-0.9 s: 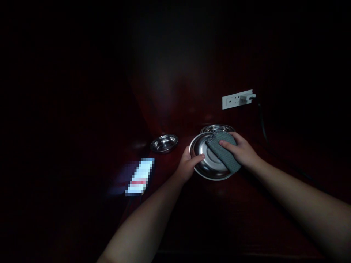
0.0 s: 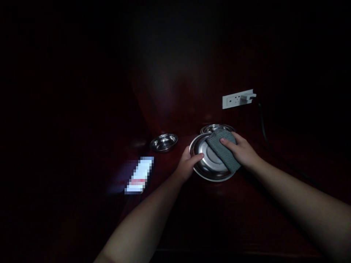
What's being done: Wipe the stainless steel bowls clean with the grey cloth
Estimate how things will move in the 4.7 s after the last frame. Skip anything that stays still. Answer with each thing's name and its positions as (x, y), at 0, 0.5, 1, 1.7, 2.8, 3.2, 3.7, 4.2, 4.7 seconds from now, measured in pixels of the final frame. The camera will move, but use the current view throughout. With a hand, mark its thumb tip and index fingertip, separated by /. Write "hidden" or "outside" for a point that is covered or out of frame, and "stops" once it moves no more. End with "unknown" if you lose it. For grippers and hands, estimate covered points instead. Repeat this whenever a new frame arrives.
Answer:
right hand: (221, 139)/(220, 136) (221, 140)/(220, 137) (221, 140)/(220, 138) (221, 141)/(219, 139) (231, 133)/(227, 133) (229, 134)/(225, 134) stops

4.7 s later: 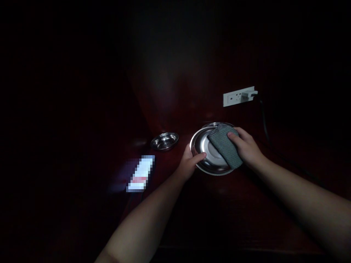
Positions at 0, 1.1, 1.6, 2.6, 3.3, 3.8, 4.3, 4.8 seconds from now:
left hand: (206, 154)/(200, 142) (203, 152)/(199, 142) (203, 152)/(200, 144) (191, 144)/(199, 141) (201, 150)/(199, 142) stops
right hand: (228, 133)/(226, 132) (224, 137)/(224, 134) (223, 137)/(224, 136) (227, 133)/(227, 132) (225, 136)/(225, 134) (223, 138)/(223, 136) stops

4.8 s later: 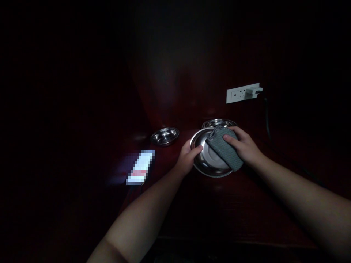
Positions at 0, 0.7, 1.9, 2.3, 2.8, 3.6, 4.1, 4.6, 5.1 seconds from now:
left hand: (202, 147)/(201, 141) (200, 146)/(200, 142) (204, 149)/(206, 148) (205, 149)/(201, 142) stops

